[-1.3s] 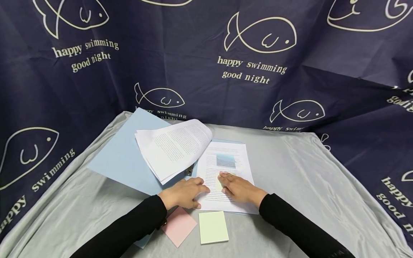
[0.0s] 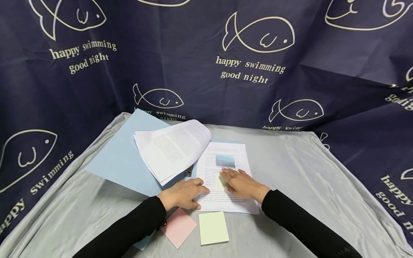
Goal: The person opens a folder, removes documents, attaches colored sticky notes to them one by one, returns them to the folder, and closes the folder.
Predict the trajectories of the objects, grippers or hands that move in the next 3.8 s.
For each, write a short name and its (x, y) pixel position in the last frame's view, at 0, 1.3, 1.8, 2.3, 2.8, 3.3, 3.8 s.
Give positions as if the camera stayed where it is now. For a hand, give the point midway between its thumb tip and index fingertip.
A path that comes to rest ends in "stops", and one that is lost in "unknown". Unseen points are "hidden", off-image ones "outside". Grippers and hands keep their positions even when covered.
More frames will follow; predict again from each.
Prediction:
right hand: (221, 182) (223, 185) (234, 186) (235, 186) (255, 182) (267, 184) (267, 185)

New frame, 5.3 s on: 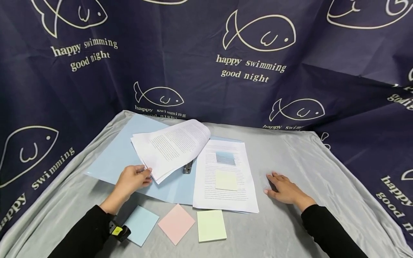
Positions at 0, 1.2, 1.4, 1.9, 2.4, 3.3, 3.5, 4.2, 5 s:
top printed sheets: (170, 148) (175, 146) (175, 145) (179, 140) (198, 136) (222, 152) (225, 155) (229, 173) (228, 173)
left hand: (143, 170) (148, 161) (148, 161) (154, 154) (171, 156) (204, 176) (207, 182) (210, 199) (204, 211)

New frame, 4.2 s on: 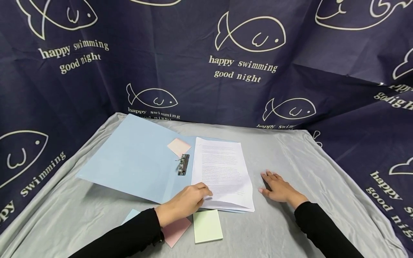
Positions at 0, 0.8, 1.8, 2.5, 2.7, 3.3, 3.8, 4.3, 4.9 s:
top printed sheets: (222, 173) (221, 173) (207, 172) stops
left hand: (205, 199) (199, 212) (198, 212) (192, 211) (190, 211) stops
right hand: (260, 183) (261, 183) (253, 173) (206, 149) (198, 148) (185, 147) (183, 148) (181, 147) (185, 148)

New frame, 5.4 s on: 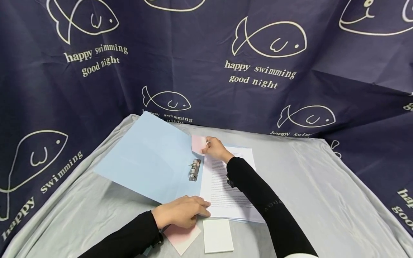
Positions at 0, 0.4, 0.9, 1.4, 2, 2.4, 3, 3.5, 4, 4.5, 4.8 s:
pink sticky note: (199, 145) (214, 143) (224, 158) (232, 168) (232, 176) stops
right hand: (200, 148) (212, 141) (225, 156) (231, 162) (232, 171) (231, 173) (230, 170) (221, 178) stops

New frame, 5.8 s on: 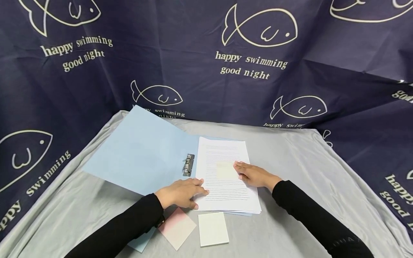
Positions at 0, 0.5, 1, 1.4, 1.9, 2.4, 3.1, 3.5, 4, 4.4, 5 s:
left hand: (200, 203) (200, 202) (200, 203) (200, 203) (200, 203) (200, 203) (200, 202) (200, 202) (201, 194) (180, 163) (174, 158)
right hand: (235, 172) (234, 171) (216, 171) (214, 173) (218, 173) (234, 174) (243, 176) (251, 187) (251, 187) unknown

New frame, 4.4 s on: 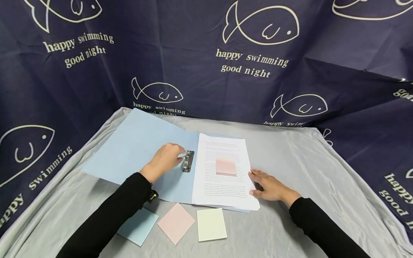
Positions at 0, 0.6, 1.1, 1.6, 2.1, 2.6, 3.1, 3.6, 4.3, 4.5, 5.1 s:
top printed sheets: (224, 178) (224, 178) (221, 175) (215, 173) stops
stack of printed documents: (224, 173) (224, 173) (221, 172) (215, 169) stops
left hand: (179, 160) (174, 155) (179, 147) (179, 140) (182, 146) (184, 157) (184, 166) (184, 174) (183, 173) (184, 172) (154, 139)

